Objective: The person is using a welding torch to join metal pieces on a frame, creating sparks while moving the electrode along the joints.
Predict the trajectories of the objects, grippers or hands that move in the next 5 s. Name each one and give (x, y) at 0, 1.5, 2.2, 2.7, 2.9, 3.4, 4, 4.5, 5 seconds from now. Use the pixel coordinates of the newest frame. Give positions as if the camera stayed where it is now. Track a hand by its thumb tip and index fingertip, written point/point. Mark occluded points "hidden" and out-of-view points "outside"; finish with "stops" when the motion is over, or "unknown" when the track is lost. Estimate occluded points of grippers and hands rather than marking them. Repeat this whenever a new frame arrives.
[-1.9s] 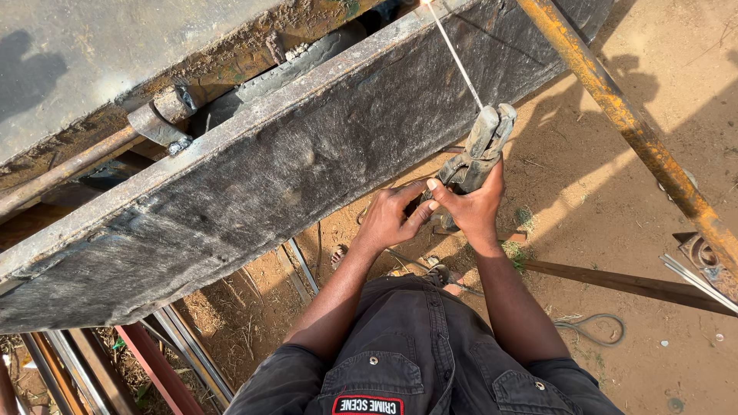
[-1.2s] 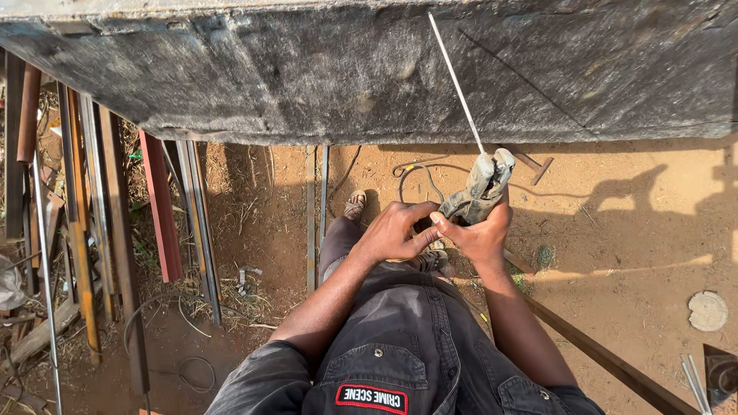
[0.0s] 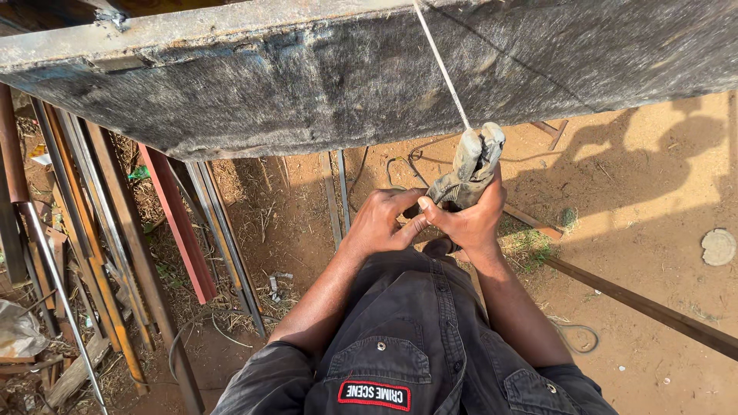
welding electrode holder with rod: (467, 173) (471, 144) (469, 138) (462, 160) (432, 167) (369, 171) (491, 177) outside outside
left hand: (430, 220)/(424, 195) (436, 201)/(429, 184) (434, 193)/(425, 174) (424, 205)/(419, 177) (405, 218)/(396, 190) (360, 214)/(349, 190) (448, 193)/(454, 167) (687, 162)/(699, 132) outside
right hand: (425, 199)/(470, 151) (426, 176)/(466, 132) (425, 169)/(467, 121) (420, 186)/(459, 142) (394, 199)/(420, 157) (341, 209)/(360, 150) (470, 204)/(503, 170) (704, 184)/outside outside

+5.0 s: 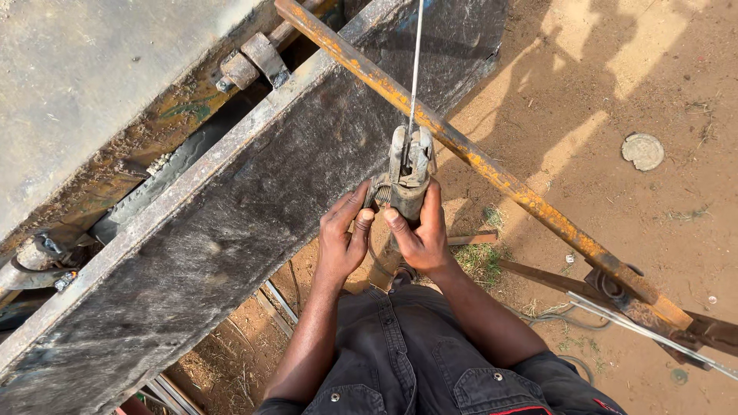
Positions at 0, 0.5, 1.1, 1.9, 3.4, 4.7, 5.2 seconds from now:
welding electrode holder with rod: (405, 176) (418, 124) (360, 162) (317, 146) outside outside outside
left hand: (373, 209)/(365, 180) (381, 167)/(376, 139) (345, 174)/(351, 153) (346, 187)/(276, 144) (343, 18)/outside (347, 15)/outside (350, 18)/outside
right hand: (390, 211)/(407, 179) (399, 147)/(407, 134) (341, 171)/(368, 141) (310, 173)/(327, 130) (324, 1)/outside (330, 5)/outside (333, 9)/outside

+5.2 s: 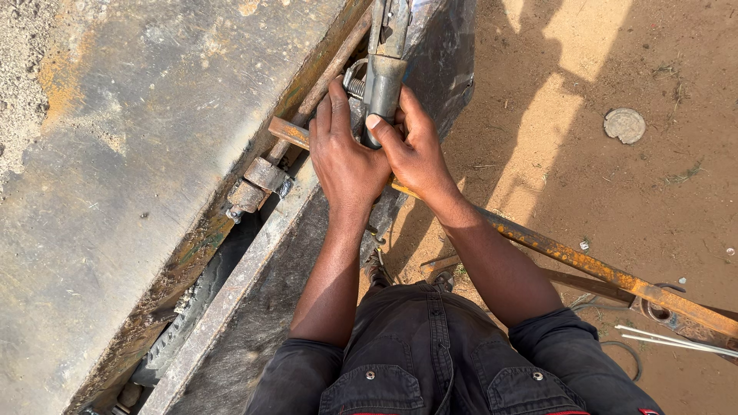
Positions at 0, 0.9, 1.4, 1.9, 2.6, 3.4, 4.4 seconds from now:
welding electrode holder with rod: (386, 69) (389, 65) (390, 64) (390, 64) (393, 60) (396, 60) (441, 74)
left hand: (390, 122)/(332, 80) (391, 124)/(334, 76) (388, 121)/(336, 75) (395, 123)/(337, 79) (393, 115)/(338, 69) (397, 117)/(343, 71) (423, 140)/(387, 64)
right hand: (373, 121)/(377, 88) (374, 116)/(378, 87) (375, 115)/(377, 87) (377, 117)/(381, 88) (377, 110)/(379, 86) (380, 113)/(381, 88) (423, 116)/(415, 92)

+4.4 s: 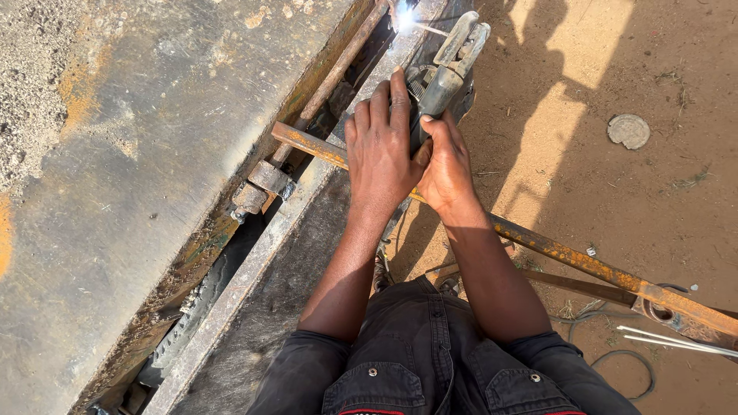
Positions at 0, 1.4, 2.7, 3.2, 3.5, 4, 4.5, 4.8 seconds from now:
welding electrode holder with rod: (444, 81) (466, 90) (467, 88) stops
left hand: (427, 145)/(391, 72) (412, 136)/(407, 104) stops
right hand: (428, 121)/(419, 99) (467, 98)/(448, 103) (466, 98)/(447, 97) (465, 95)/(447, 100) stops

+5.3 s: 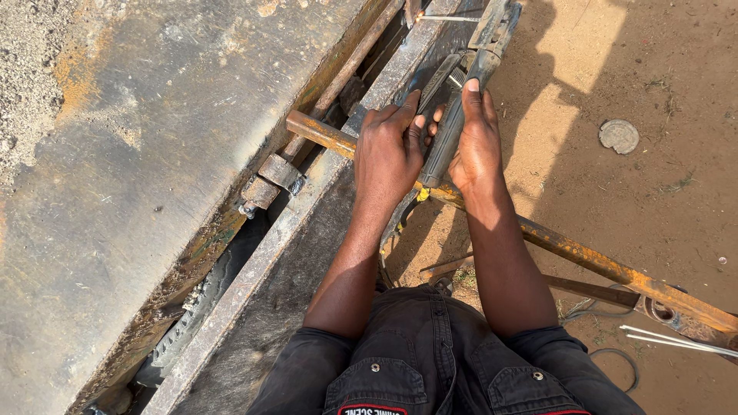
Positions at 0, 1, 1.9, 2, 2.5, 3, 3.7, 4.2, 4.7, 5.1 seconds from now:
welding electrode holder with rod: (479, 74) (411, 176) (424, 344) (430, 339) (494, 196) (474, 124) (494, 83) (498, 87) (489, 76) (496, 77)
left hand: (421, 121)/(415, 93) (389, 237)/(379, 213) (402, 385)/(399, 373) (414, 367)/(405, 355) (474, 220)/(470, 207) (454, 156)/(455, 153) (426, 188)/(435, 179) (459, 185)/(440, 175) (460, 180)/(439, 182) (464, 181)/(444, 184)
right hand: (477, 84)/(455, 87) (417, 210)/(410, 161) (426, 366)/(405, 342) (430, 359)/(411, 332) (490, 210)/(492, 191) (544, 225)/(532, 210) (477, 107)/(479, 90) (465, 135)/(497, 103) (459, 122)/(487, 88) (461, 120)/(496, 81)

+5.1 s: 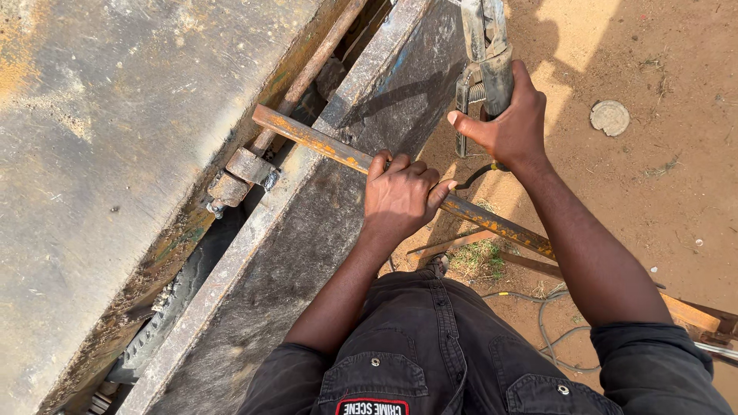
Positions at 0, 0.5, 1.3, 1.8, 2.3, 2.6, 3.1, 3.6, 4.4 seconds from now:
left hand: (453, 183)/(430, 184) (456, 184)/(435, 185) (473, 138)/(446, 127) (469, 136)/(445, 129) (466, 136)/(444, 128) (463, 137)/(443, 130) (465, 135)/(444, 127) (462, 137)/(443, 126) (461, 139)/(445, 126)
right hand: (452, 114)/(491, 71) (456, 115)/(487, 77) (455, 99)/(482, 66) (453, 103)/(480, 70) stops

